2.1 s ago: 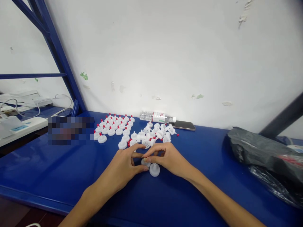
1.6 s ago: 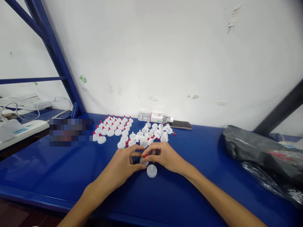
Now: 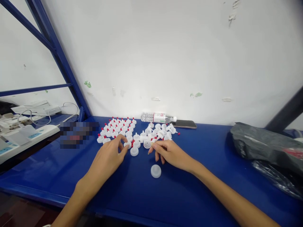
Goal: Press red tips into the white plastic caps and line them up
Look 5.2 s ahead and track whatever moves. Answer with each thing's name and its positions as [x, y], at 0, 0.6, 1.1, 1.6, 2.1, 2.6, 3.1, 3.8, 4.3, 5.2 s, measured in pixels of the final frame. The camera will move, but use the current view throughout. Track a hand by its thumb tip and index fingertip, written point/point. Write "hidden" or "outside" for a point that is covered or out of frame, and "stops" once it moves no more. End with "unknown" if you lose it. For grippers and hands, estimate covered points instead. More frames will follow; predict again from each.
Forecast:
white plastic cap: [127, 145] [138, 155] [135, 152] [135, 152] [135, 152] [137, 154] [150, 147] [152, 143] [150, 146] [123, 146]
small red tip: hidden hidden hidden hidden [132, 149] [139, 148] [144, 144] [141, 141] [144, 146] [126, 139]
left hand: [128, 144]/[128, 143] [137, 150]/[140, 147] [129, 146]/[132, 144] [131, 148]/[134, 147] [131, 149]/[131, 151] [139, 149]/[140, 150] [145, 145]/[143, 140] [141, 142]/[140, 140] [145, 146]/[145, 144] [123, 142]/[122, 143]
right hand: [151, 144]/[148, 155] [151, 145]/[149, 155] [151, 144]/[150, 155] [150, 145]/[150, 156] [151, 144]/[149, 153] [152, 145]/[150, 154] [146, 153]/[145, 141] [148, 149]/[148, 139] [146, 153]/[147, 143] [158, 135]/[153, 130]

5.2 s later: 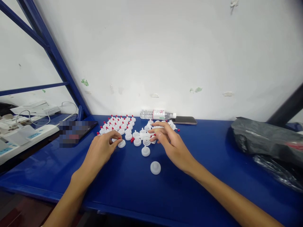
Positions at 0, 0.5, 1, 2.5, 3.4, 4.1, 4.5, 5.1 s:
white plastic cap: [122, 144] [119, 140] [117, 141] [129, 142] [119, 140] stops
white plastic cap: [147, 142] [147, 142] [147, 142] [147, 142] [149, 140] [148, 144] [147, 148] [147, 149]
small red tip: [124, 137] [117, 135] [116, 136] hidden hidden hidden hidden hidden
small red tip: hidden hidden [132, 142] [132, 142] hidden hidden [133, 143] [138, 148]
left hand: [122, 139]/[121, 140] [117, 137]/[119, 135] [116, 137]/[117, 136] [128, 141]/[130, 137] [123, 149]/[121, 149] [129, 147]/[123, 158] [135, 143]/[138, 142] [141, 150]/[141, 147]
right hand: [157, 132]/[151, 126] [155, 133]/[148, 132] [157, 134]/[149, 134] [156, 134]/[148, 137] [148, 145]/[147, 137] [147, 149]/[146, 140] [146, 155]/[142, 144] [146, 155]/[142, 144]

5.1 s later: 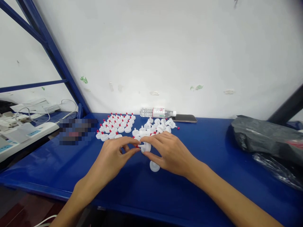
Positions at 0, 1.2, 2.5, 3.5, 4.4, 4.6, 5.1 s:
white plastic cap: [146, 147] [127, 146] [127, 138] stops
white plastic cap: [137, 140] [137, 140] [137, 140] [137, 140] [147, 150] [150, 150] [149, 150]
small red tip: [137, 146] [126, 140] [127, 133] stops
left hand: [140, 148]/[140, 144] [128, 141]/[128, 141] [123, 138]/[127, 132] [135, 146]/[136, 139] [135, 146]/[137, 139] stops
right hand: [145, 152]/[141, 141] [149, 144]/[142, 132] [150, 144]/[140, 137] [153, 143]/[145, 133] [150, 146]/[147, 146] [151, 144]/[149, 144] [148, 132]/[144, 129]

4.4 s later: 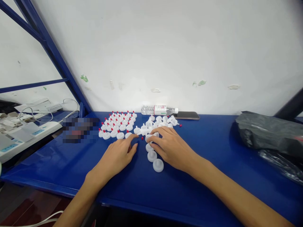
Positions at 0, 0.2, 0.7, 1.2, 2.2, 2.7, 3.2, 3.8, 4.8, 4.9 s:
white plastic cap: [148, 137] [146, 138] [146, 138] [145, 141] [144, 144] stops
left hand: [137, 144]/[139, 137] [138, 146]/[140, 136] [138, 146]/[142, 137] [138, 146]/[141, 137] [138, 147]/[142, 139] [138, 147]/[140, 145] stops
right hand: [152, 144]/[149, 143] [153, 142]/[151, 142] [150, 130]/[146, 127] [148, 133]/[148, 133] [155, 127]/[154, 126] [158, 131]/[156, 128] [158, 131]/[161, 131] [159, 129]/[163, 129] [160, 133]/[163, 135] [161, 134]/[161, 135]

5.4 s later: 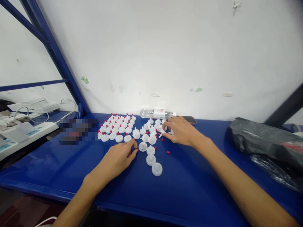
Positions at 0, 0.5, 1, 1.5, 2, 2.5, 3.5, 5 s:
white plastic cap: [162, 132] [156, 127] [141, 134] [143, 134] [141, 137] [103, 137] [96, 139] hidden
small red tip: hidden [136, 141] [137, 138] [138, 137] [137, 135] hidden hidden hidden
left hand: [136, 150]/[136, 150] [135, 139]/[134, 137] [138, 139]/[138, 138] [137, 139]/[139, 136] [137, 137]/[137, 137] [102, 133]/[101, 134] [97, 135]/[95, 134] [119, 138]/[119, 143]
right hand: [163, 133]/[165, 130] [156, 130]/[160, 130] [141, 135]/[139, 133] [142, 136]/[140, 133] [139, 141]/[140, 135] [148, 124]/[142, 128] [148, 125]/[142, 132] [148, 126]/[143, 134]

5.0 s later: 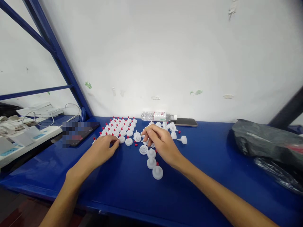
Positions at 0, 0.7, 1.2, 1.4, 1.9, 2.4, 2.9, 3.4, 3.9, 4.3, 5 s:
white plastic cap: [152, 143] [152, 143] [153, 142] [153, 141] [149, 136] [141, 141] [138, 142] [138, 146] [104, 161] [106, 150] [106, 142]
small red tip: [136, 145] [136, 145] [136, 145] [135, 147] [134, 137] [132, 138] [134, 137] [137, 136] hidden hidden [103, 136]
left hand: [120, 141]/[121, 146] [130, 143]/[133, 142] [135, 147]/[138, 146] [133, 148]/[136, 150] [134, 139]/[137, 137] [135, 137]/[135, 136] [137, 139]/[136, 137] [138, 138]/[138, 134] [110, 153]/[111, 156] [110, 144]/[108, 146] [107, 140]/[107, 136]
right hand: [147, 129]/[143, 137] [150, 132]/[148, 134] [151, 139]/[153, 139] [150, 142]/[153, 139] [148, 137]/[150, 133] [140, 146]/[141, 139] [139, 147]/[140, 140] [133, 150]/[139, 139] [147, 135]/[143, 133] [146, 137]/[140, 135] [150, 136]/[146, 137]

